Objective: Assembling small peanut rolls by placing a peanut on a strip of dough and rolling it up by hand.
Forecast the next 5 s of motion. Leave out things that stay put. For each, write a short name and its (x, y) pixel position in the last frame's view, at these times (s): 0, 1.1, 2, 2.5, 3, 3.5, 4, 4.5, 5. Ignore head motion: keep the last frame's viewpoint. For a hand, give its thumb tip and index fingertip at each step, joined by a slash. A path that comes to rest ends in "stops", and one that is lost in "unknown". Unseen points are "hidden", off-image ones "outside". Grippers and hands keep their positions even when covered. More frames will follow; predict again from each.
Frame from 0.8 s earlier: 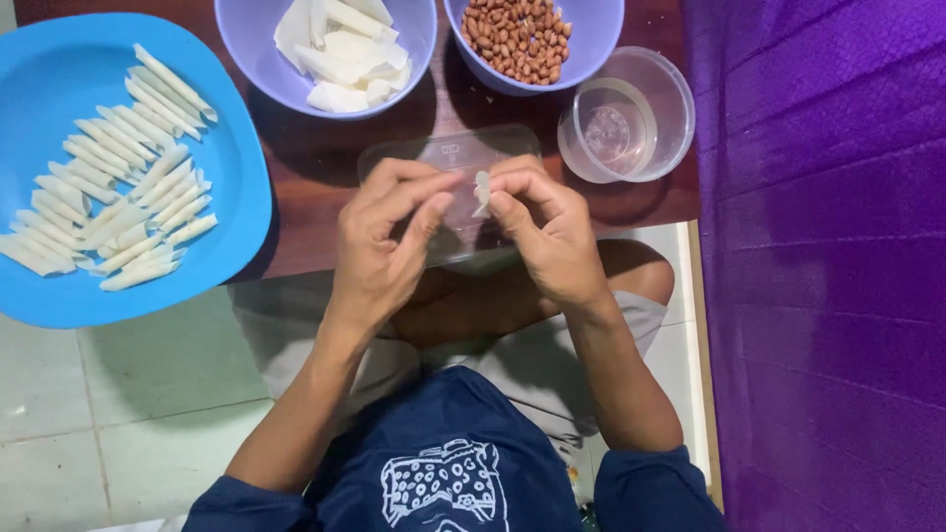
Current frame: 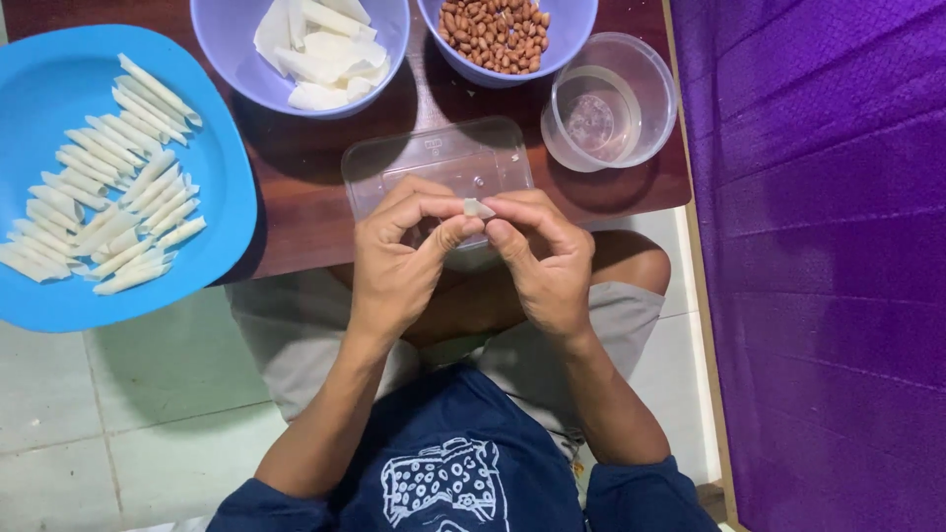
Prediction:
small white dough roll: (476, 208) (550, 161) (566, 179) (560, 186) (557, 198) (548, 210) (544, 232) (543, 239) (534, 241)
left hand: (482, 220)/(478, 211) (552, 181)/(550, 181) (569, 202)/(570, 200) (561, 205)/(561, 203) (567, 213)/(559, 208) (567, 228)/(551, 213) (573, 249)/(547, 227) (568, 258)/(544, 232) (558, 259)/(533, 237)
right hand: (490, 222)/(484, 200) (640, 133)/(608, 147) (596, 228)/(580, 189) (593, 239)/(575, 201) (608, 233)/(573, 190) (582, 254)/(562, 207) (567, 274)/(550, 233) (588, 267)/(568, 232) (556, 264)/(546, 234)

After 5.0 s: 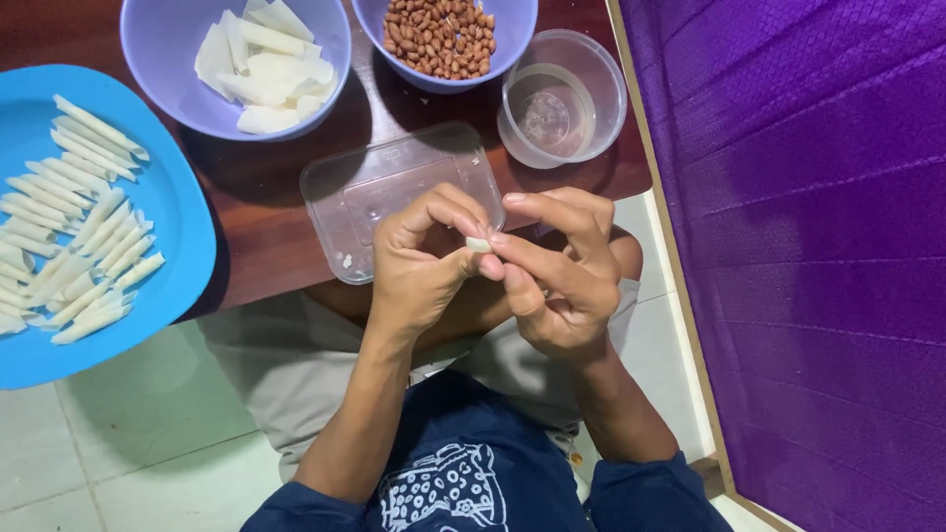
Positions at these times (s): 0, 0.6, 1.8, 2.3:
small white dough roll: (479, 245) (455, 278) hidden hidden
left hand: (507, 261)/(481, 240) (476, 285)/(445, 251) outside outside
right hand: (501, 267)/(487, 237) (464, 283)/(460, 269) (57, 299)/(74, 287) (80, 279)/(104, 269)

